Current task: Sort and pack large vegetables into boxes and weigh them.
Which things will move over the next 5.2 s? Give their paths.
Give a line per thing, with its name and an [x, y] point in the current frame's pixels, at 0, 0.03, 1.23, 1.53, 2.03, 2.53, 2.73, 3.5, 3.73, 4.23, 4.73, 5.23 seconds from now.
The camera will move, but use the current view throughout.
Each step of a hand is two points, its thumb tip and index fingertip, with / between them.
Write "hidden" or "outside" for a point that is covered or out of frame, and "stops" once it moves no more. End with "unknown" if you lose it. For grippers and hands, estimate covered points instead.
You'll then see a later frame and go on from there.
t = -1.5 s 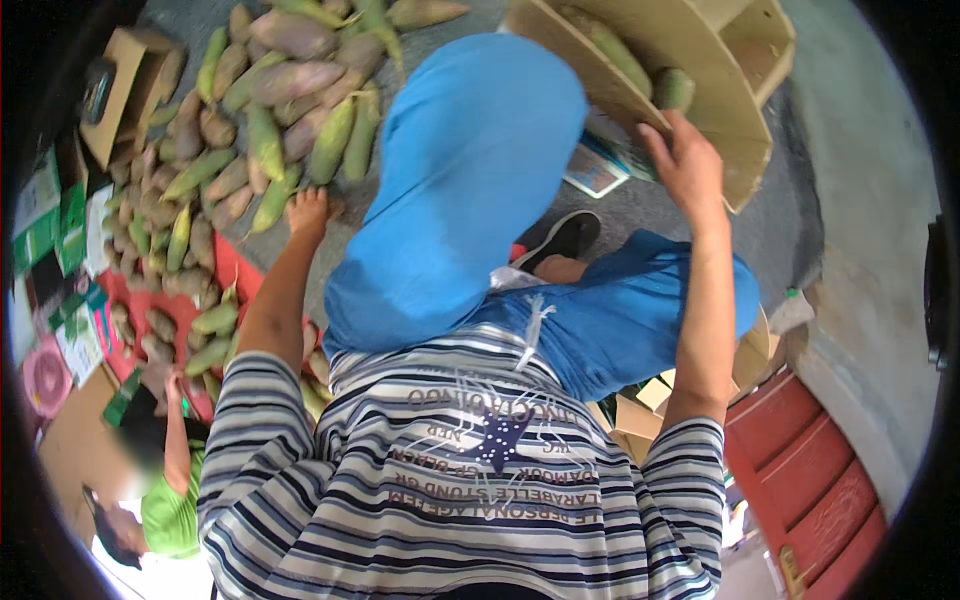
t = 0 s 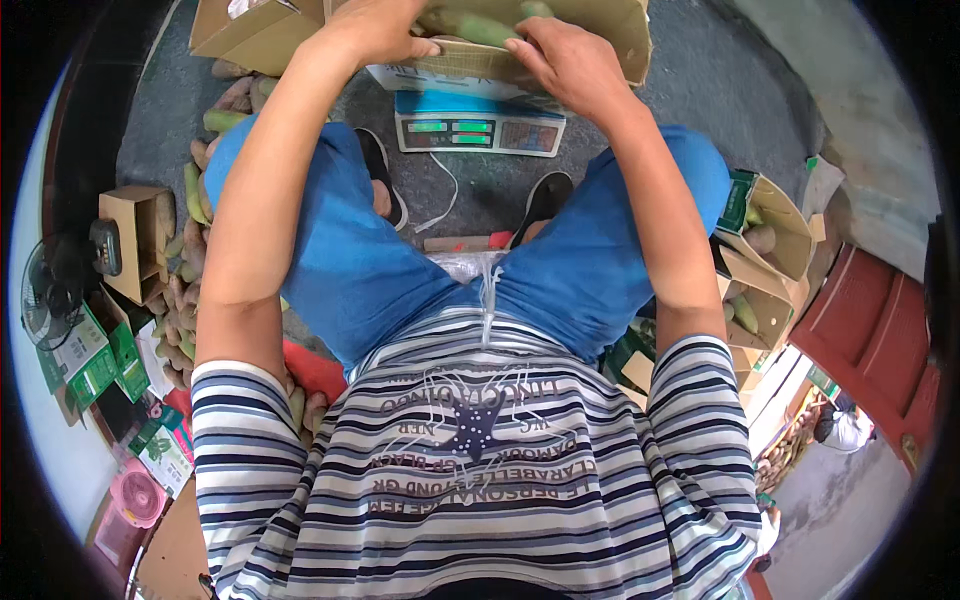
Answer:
green cardboard box of radishes: [487, 37] [489, 38] [491, 36] [491, 33] [497, 25] [529, 24] [640, 51] [782, 168] [787, 162] stops
open cardboard box with yellow handles: hidden hidden hidden hidden outside outside outside outside outside outside [692, 47] [685, 77]
left hand: [428, 44]/[412, 11] [430, 47]/[414, 12] [440, 38]/[433, 4] outside outside/[313, 7] outside outside [622, 139]/[616, 132] [495, 99]/[495, 86] [452, 90]/[460, 67] [453, 97]/[460, 72] [449, 96]/[451, 72]
right hand: [514, 45]/[527, 32] [513, 46]/[526, 34] [696, 60]/[699, 58] [666, 78]/[677, 86] [625, 52]/[634, 80] [647, 67]/[645, 75] [729, 74]/[726, 83] [805, 159]/[806, 157] [739, 65]/[736, 58] [612, 7]/[610, 9] [729, 137]/[725, 132] [646, 107]/[662, 107]

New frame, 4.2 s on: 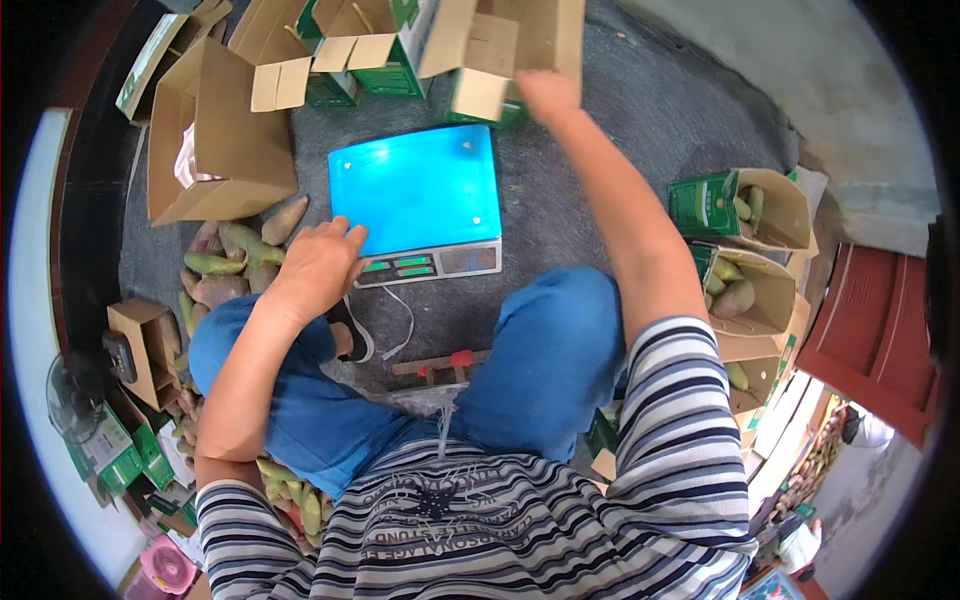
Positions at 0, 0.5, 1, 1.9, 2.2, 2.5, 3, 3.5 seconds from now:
open cardboard box with yellow handles: [507, 52] [612, 117] [618, 149] [383, 178] [378, 184] [387, 177] [389, 178] [372, 189]
left hand: [357, 263]/[359, 237] [357, 275]/[357, 247] [354, 273]/[351, 247] [391, 305]/[383, 282] [377, 309]/[369, 286] [383, 294]/[371, 272] [392, 306]/[387, 283] [398, 314]/[390, 290]
right hand: [526, 88]/[526, 90] [673, 209]/[668, 206] [580, 195]/[601, 185] [453, 225]/[446, 202] [370, 217]/[341, 147] unknown

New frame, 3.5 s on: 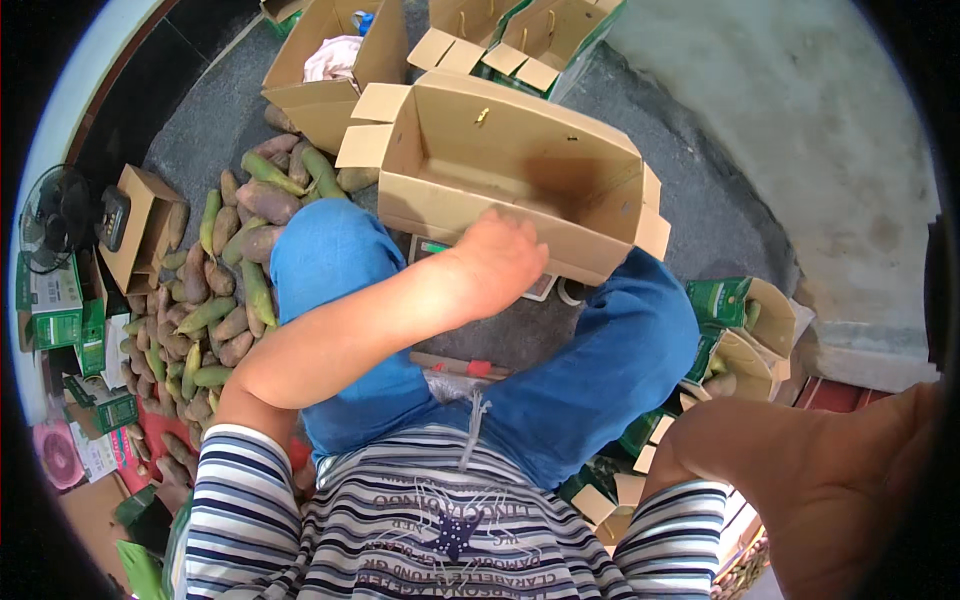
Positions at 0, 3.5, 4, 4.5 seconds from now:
green radish: hidden [298, 288] [314, 278] [295, 279]
left hand: [515, 280]/[518, 256] [216, 173]/[211, 151] [324, 298]/[303, 275] [308, 292]/[283, 277]
right hand: [832, 491]/[883, 410] [740, 297]/[702, 198] [542, 232]/[543, 188] [549, 232]/[544, 218]

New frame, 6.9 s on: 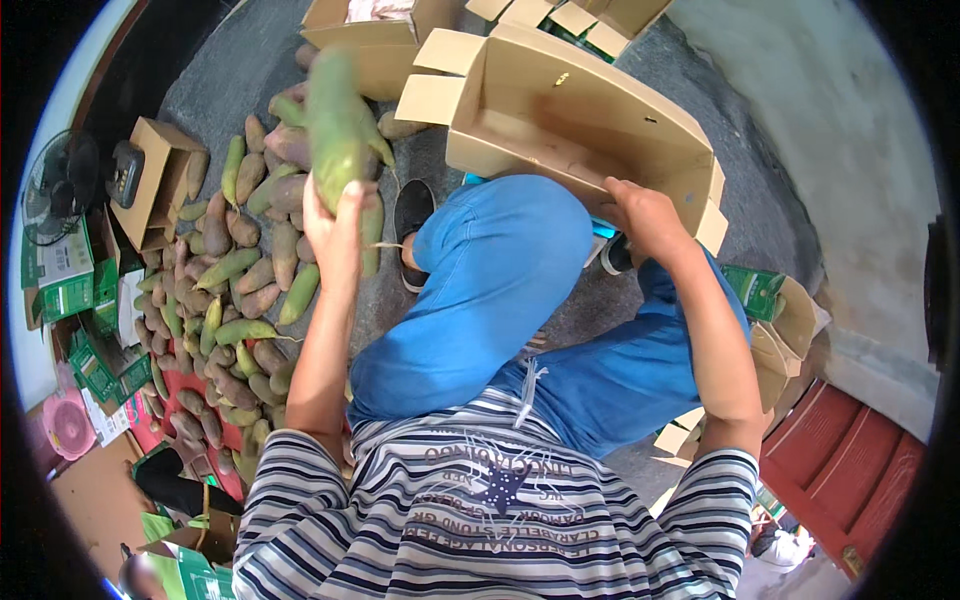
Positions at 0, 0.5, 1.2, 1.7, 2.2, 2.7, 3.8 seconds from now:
open cardboard box with yellow handles: [578, 135] [580, 131] [577, 134] [572, 141] [557, 147] stops
green radish: [338, 127] hidden hidden [594, 199] stops
large purple radish: [291, 192] [291, 192] [306, 194] [327, 217] [373, 54] [566, 165] [566, 165]
open cardboard box with yellow handles: hidden hidden hidden hidden hidden [624, 510] [773, 173]
left hand: [356, 184]/[336, 160] [417, 184]/[405, 166] [319, 197]/[321, 170] [332, 231]/[313, 215] [307, 75]/[268, 45] [554, 147]/[577, 120] [568, 200]/[571, 199]
right hand: [620, 204]/[612, 193] [611, 210]/[609, 194] [615, 209]/[614, 194] [613, 206]/[605, 190] [616, 208]/[621, 184] [660, 509]/[678, 513] [840, 112]/[843, 107]

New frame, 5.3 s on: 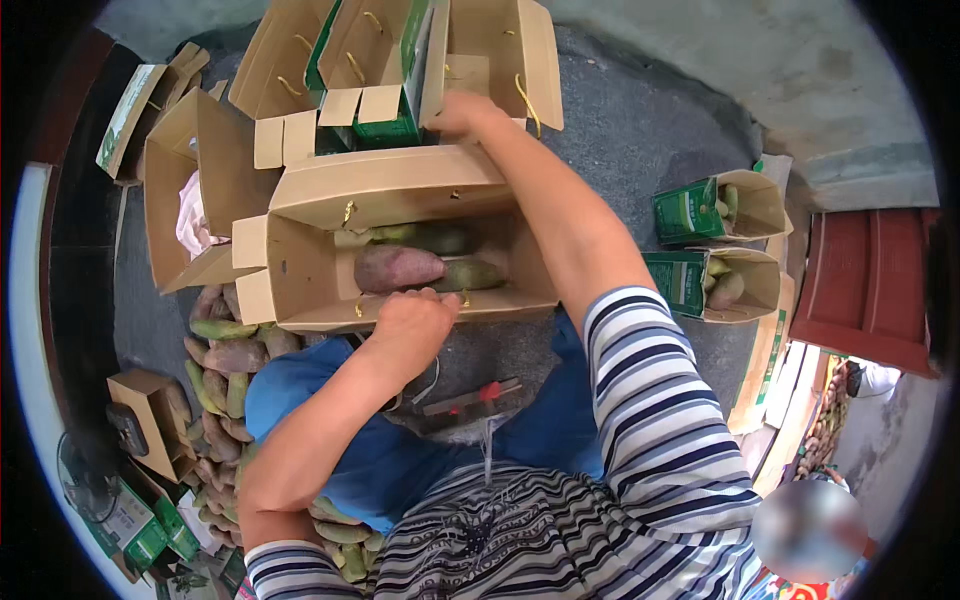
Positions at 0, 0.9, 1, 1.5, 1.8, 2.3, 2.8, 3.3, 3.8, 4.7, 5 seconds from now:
open cardboard box with yellow handles: [405, 240] [424, 231] [415, 240] [434, 240] [431, 241] [432, 234] [429, 232] [424, 227] [420, 233] stops
open cardboard box with yellow handles: hidden hidden hidden hidden hidden hidden [697, 527] [652, 432] [654, 392] [651, 170] [657, 118]
left hand: [433, 320]/[437, 311] [445, 307]/[449, 296] [431, 301]/[443, 283] [427, 306]/[450, 270] [429, 298]/[451, 268] [429, 296]/[454, 268] [428, 300]/[446, 266] [427, 297]/[449, 265] [430, 298]/[453, 267] [437, 315]/[440, 284] [438, 319]/[436, 294]
right hand: [434, 127]/[443, 120] [487, 113]/[485, 106] [469, 160]/[459, 139] [585, 383]/[596, 356] [567, 400]/[570, 375] [631, 370]/[659, 338] [607, 378]/[625, 347] [601, 450]/[639, 424] [620, 424]/[625, 419] [623, 200]/[629, 205] [631, 132]/[638, 138]

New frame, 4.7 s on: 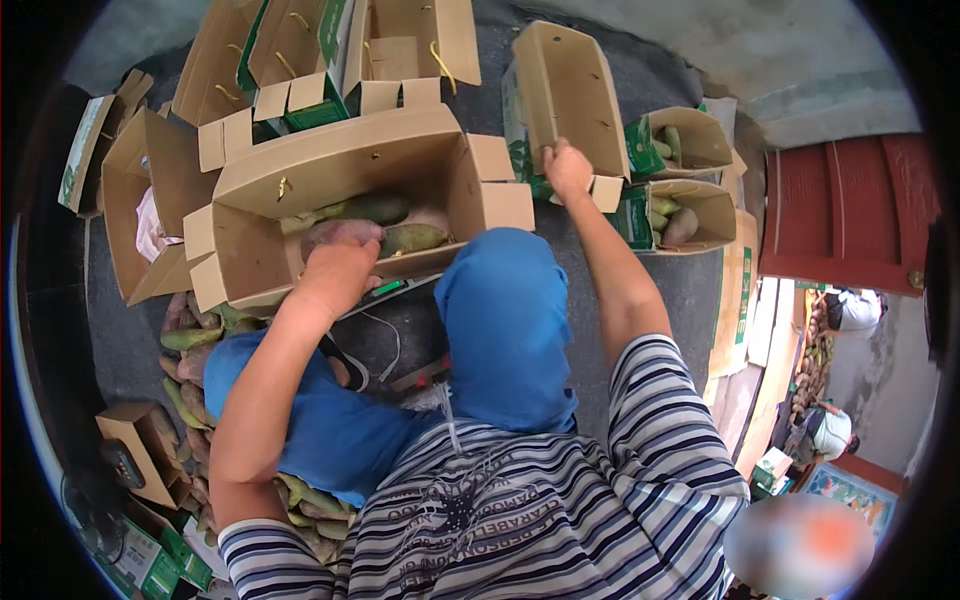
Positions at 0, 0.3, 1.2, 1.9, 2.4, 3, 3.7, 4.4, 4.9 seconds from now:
green cardboard box of radishes: [682, 142] [682, 142] [682, 142] [682, 142] [682, 142] [674, 157] [658, 309] [647, 380] [591, 437]
open cardboard box with yellow handles: [348, 210] [346, 210] [364, 212] [364, 213] [360, 205] [359, 204] [356, 207] [356, 215] [335, 226]
open cardboard box with yellow handles: [567, 112] [564, 62] [518, 76] stops
green cardboard box of radishes: [678, 217] [678, 217] [678, 217] [663, 291] [643, 432] hidden hidden hidden hidden
right hand: [547, 148]/[555, 153] [543, 82]/[552, 87] [575, 174]/[591, 156] [644, 352]/[652, 345] [663, 241]/[667, 238] [646, 171]/[651, 166] [646, 391]/[647, 389] [654, 350]/[661, 334] [485, 220]/[476, 194]

